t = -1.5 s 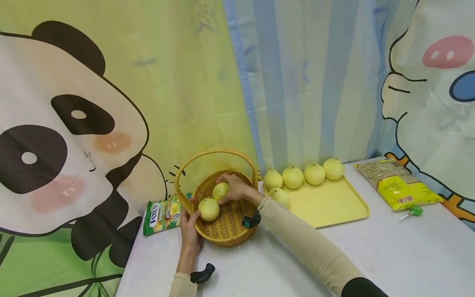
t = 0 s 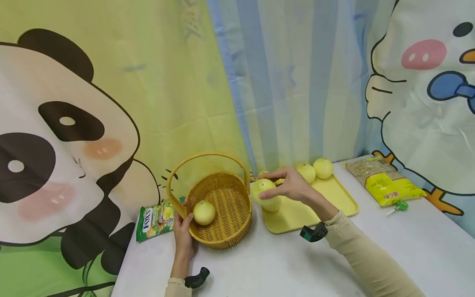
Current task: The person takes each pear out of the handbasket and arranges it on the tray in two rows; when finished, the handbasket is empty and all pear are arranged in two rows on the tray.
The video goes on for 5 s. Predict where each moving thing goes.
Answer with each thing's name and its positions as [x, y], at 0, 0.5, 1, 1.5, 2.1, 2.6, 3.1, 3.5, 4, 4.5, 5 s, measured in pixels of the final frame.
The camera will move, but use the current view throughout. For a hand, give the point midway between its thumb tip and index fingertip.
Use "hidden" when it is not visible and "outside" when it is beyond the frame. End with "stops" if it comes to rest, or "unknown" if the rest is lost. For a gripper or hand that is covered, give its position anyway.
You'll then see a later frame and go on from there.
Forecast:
pale yellow pear: [263, 191] [296, 185] [295, 193] [291, 192] stops
pale yellow pear: [204, 213] [204, 213] [204, 213] [204, 213] [204, 213] [204, 213] [203, 212] [207, 214] [210, 217] [231, 204] [281, 182]
right hand: [258, 188] [291, 181] [292, 187] [290, 186] [241, 188] [201, 199] [192, 214] [199, 213] [204, 220] [222, 204] [275, 179]

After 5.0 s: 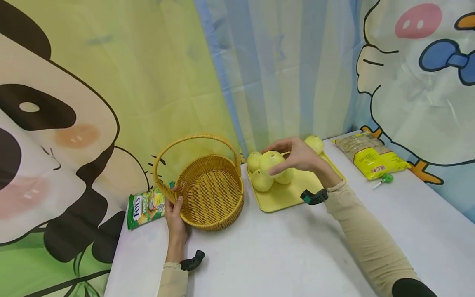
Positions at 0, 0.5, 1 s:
pale yellow pear: [272, 164] [307, 159] [305, 165]
right hand: [266, 162] [301, 154] [301, 159]

